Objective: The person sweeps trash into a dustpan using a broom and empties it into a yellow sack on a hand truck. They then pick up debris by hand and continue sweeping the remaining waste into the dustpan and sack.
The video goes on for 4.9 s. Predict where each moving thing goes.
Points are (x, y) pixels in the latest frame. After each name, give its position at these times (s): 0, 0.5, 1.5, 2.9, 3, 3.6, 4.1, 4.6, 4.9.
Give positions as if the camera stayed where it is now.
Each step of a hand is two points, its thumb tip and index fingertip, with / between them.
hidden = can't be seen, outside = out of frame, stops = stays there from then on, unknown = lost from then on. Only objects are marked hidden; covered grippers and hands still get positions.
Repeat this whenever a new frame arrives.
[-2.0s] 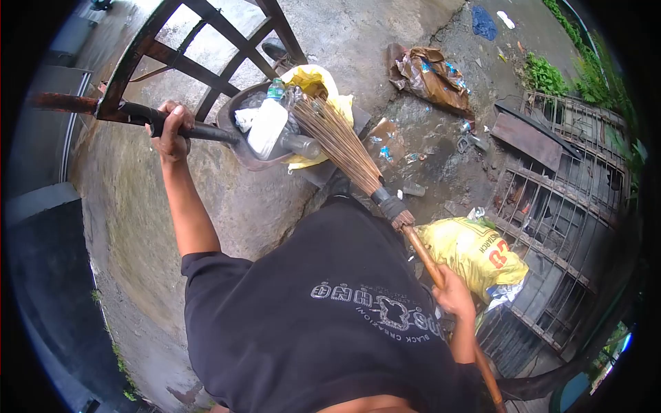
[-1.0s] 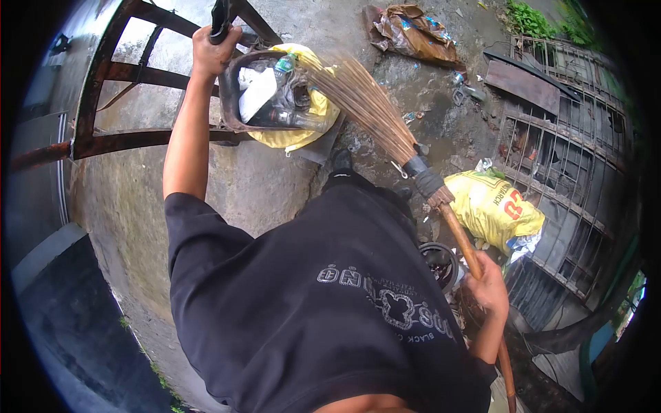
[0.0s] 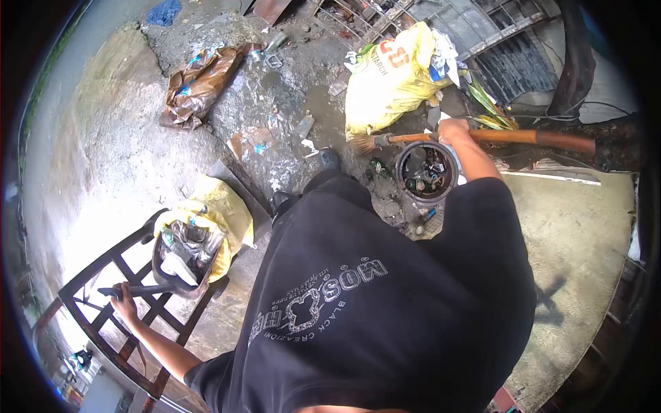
long-handled dark dustpan: (186, 256) (187, 253) (147, 254) (138, 285) (135, 285) (121, 320) (205, 341) (275, 334) (302, 326)
stick broom with wooden handle: (384, 139) (388, 110) (355, 137) (355, 137) (355, 137) hidden hidden hidden hidden
open yellow sack: (217, 222) (217, 222) (217, 222) (196, 231) (197, 231) (195, 228) (188, 248) (200, 234) (203, 229)
white foam food container: (179, 268) (177, 272) (179, 269) hidden hidden (181, 238) stops
plastic bottle with green label: (168, 237) (170, 237) (140, 235) hidden hidden hidden hidden hidden hidden
left hand: (121, 281)/(121, 283) (132, 286)/(132, 291) (131, 286)/(129, 286) (155, 185)/(154, 185) (147, 189)/(147, 190) (90, 325)/(97, 334) outside (314, 393)/(318, 389) (332, 379)/(337, 373)
right hand: (445, 137)/(446, 132) (453, 73)/(454, 73) (236, 221)/(235, 214) (212, 238)/(215, 236) (212, 238)/(215, 236) (213, 238)/(215, 236) (177, 238)/(170, 224) (200, 275)/(196, 275) (204, 247)/(202, 244)

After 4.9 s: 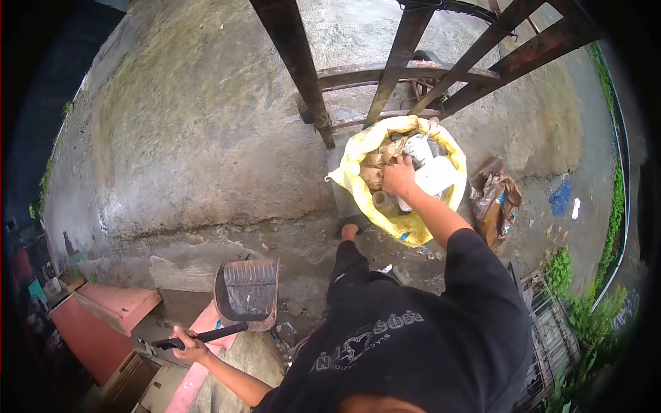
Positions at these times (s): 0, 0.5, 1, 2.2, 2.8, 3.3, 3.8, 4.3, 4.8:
long-handled dark dustpan: (248, 292) (261, 277) (256, 268) (261, 252) (263, 267) (266, 255) (282, 254) (316, 242) (338, 233)
open yellow sack: (401, 180) (403, 181) (404, 174) (403, 166) (404, 161) (403, 158) (391, 162) stops
left hand: (174, 324)/(184, 332) (185, 315)/(192, 322) (177, 301)/(183, 308) (175, 288)/(183, 296) (176, 291)/(186, 299) (172, 285)/(179, 292) (186, 241)/(193, 248) (262, 212)/(248, 219) (352, 234)/(321, 236)
right hand: (388, 179)/(390, 173) (381, 139)/(374, 128) (427, 106)/(430, 107) (385, 163)/(387, 159) (368, 207)/(371, 203) (422, 203)/(428, 185) (430, 270)/(441, 260) (367, 376)/(367, 376) (349, 371)/(353, 371)

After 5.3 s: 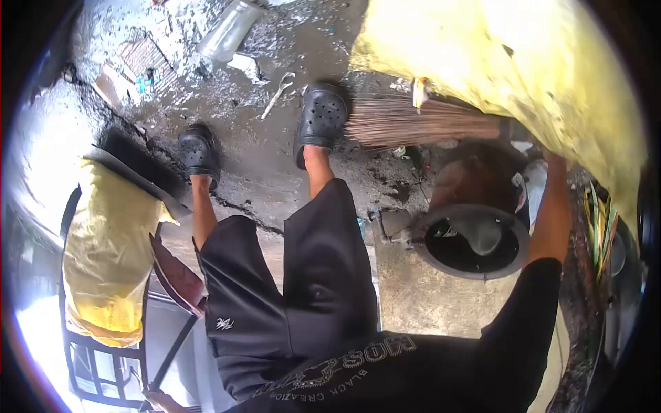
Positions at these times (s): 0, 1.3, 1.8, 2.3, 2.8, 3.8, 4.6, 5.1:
long-handled dark dustpan: (179, 277) (191, 295) (177, 304) (146, 296) (149, 278) (143, 274) (149, 272) (148, 277)
stick broom with wooden handle: (511, 128) (388, 348) (91, 146) (141, 170) (50, 157) hidden (53, 272) (83, 225)
wet brown cardboard piece: (136, 70) (136, 70) (136, 70) (136, 70) (136, 70) (136, 70) (106, 140) hidden
left hand: (141, 385)/(151, 383) (197, 334)/(200, 330) (201, 346)/(205, 342) (172, 311)/(173, 307) (173, 294)/(175, 292) (177, 293)/(176, 294) (169, 285)/(170, 281) (170, 292)/(172, 287)
right hand: (546, 133)/(556, 119) (420, 402)/(441, 396) (224, 313)/(217, 290) (240, 315)/(167, 238) (26, 260)/(18, 210) unknown

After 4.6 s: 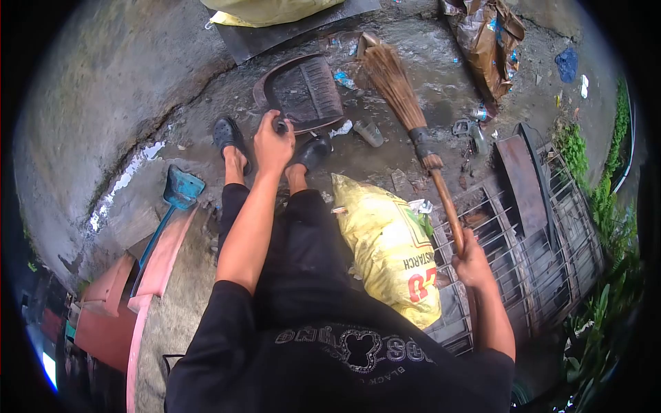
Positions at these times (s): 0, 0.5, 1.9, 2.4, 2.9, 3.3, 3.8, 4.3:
stick broom with wooden handle: (423, 145) (393, 115) (365, 160) (427, 148) (420, 141) (378, 152) (421, 113) (365, 155)
wet brown cardboard piece: (368, 50) hidden (354, 59) (350, 57) (350, 57) (344, 56) (346, 58) (347, 72)
blue plastic wrapper: (344, 80) (344, 80) hidden (311, 100) (310, 94) (316, 93) (317, 97) (307, 101)
left hand: (286, 118)/(277, 109) (283, 120)/(274, 113) (297, 117)/(287, 106) (274, 108)/(274, 106) (293, 111)/(291, 103) (302, 107)/(296, 96) (300, 112)/(290, 100) (293, 120)/(284, 109)
right hand: (454, 252)/(456, 226) (430, 214)/(429, 190) (423, 257)/(420, 240) (442, 251)/(447, 243) (413, 234)/(421, 221) (392, 260)/(395, 240) (429, 228)/(434, 214) (401, 262)/(406, 245)

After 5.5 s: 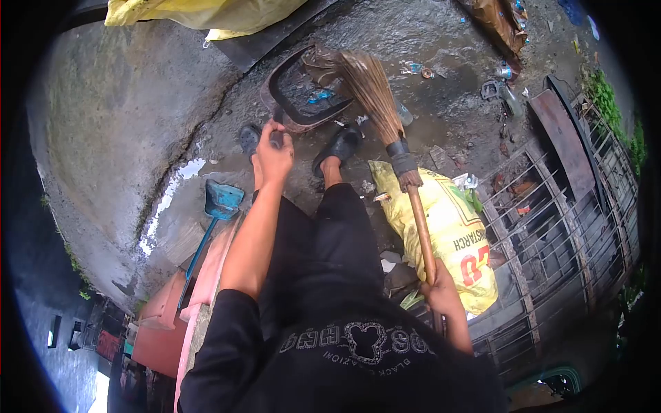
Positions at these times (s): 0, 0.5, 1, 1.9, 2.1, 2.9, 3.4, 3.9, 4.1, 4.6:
long-handled dark dustpan: (305, 91) (299, 92) (313, 95) (346, 95) (347, 93) (339, 98) (323, 103) (349, 101) (349, 99) (329, 111)
stick broom with wooden handle: (403, 161) (365, 165) (403, 168) (482, 142) (427, 158) (394, 157) (419, 181) (405, 199) (362, 192) (388, 209)
wet brown cardboard piece: (325, 66) (312, 74) (310, 90) (325, 85) (326, 85) (317, 91) (300, 101) (319, 93) (314, 87) (315, 84)
clear plastic cup: (403, 114) (403, 114) (403, 114) (403, 114) (403, 114) (403, 114) (403, 114) (403, 114) (341, 97) (346, 97)
left hand: (285, 133)/(281, 126) (283, 134)/(278, 123) (282, 138)/(278, 129) (289, 129)/(290, 118) (302, 120)/(302, 109) (298, 133)/(298, 131) (292, 122)/(285, 114) (306, 136)/(310, 128) (312, 129)/(318, 122) (276, 115)/(279, 109)
right hand: (423, 281)/(427, 265) (389, 271)/(392, 253) (413, 288)/(418, 268) (458, 229)/(464, 220) (413, 249)/(420, 237) (390, 252)/(397, 240) (403, 288)/(409, 277) (376, 283)/(383, 271) (331, 282)/(338, 272) (326, 285)/(336, 276)

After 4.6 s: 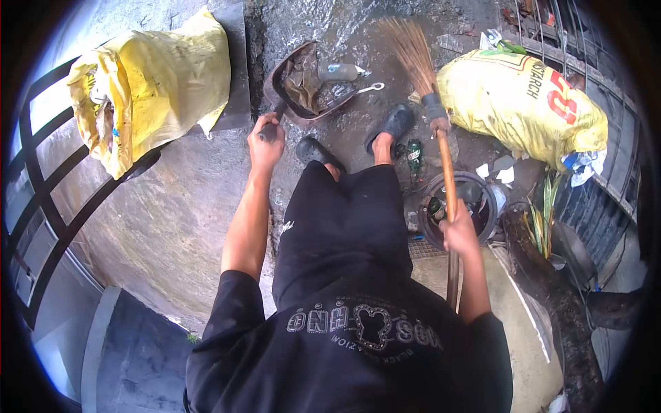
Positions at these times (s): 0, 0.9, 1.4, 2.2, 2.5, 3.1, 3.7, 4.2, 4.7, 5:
long-handled dark dustpan: (308, 86) (288, 110) (288, 112) (270, 124) (258, 141) hidden hidden (23, 248) (29, 210) (32, 179)
stick broom with wooden handle: (434, 109) (418, 155) (361, 177) (362, 163) (433, 189) (639, 190) (490, 186) (446, 199) (440, 170) (446, 186)
wet brown cardboard piece: (303, 85) (283, 119) (285, 119) (275, 135) (263, 159) outside hidden (24, 251) (32, 206) (48, 182)
clear plastic cup: (340, 72) (282, 97) (277, 102) (282, 104) (278, 97) (148, 61) (47, 168) (126, 84) (135, 72) (141, 72)
white plastic spoon: (370, 89) (370, 89) (308, 94) hidden hidden outside (61, 140) hidden hidden hidden
left hand: (278, 125)/(275, 119) (262, 161)/(260, 156) (270, 152)/(267, 143) (223, 175)/(218, 172) (186, 244)/(182, 238) outside unknown
right hand: (443, 224)/(446, 209) (405, 249)/(411, 233) (377, 278)/(380, 271) (411, 263)/(412, 248) (485, 321)/(488, 303) (555, 312)/(568, 300) (457, 265)/(464, 258) (424, 286)/(431, 280) (408, 275)/(415, 269) (405, 292)/(413, 284)

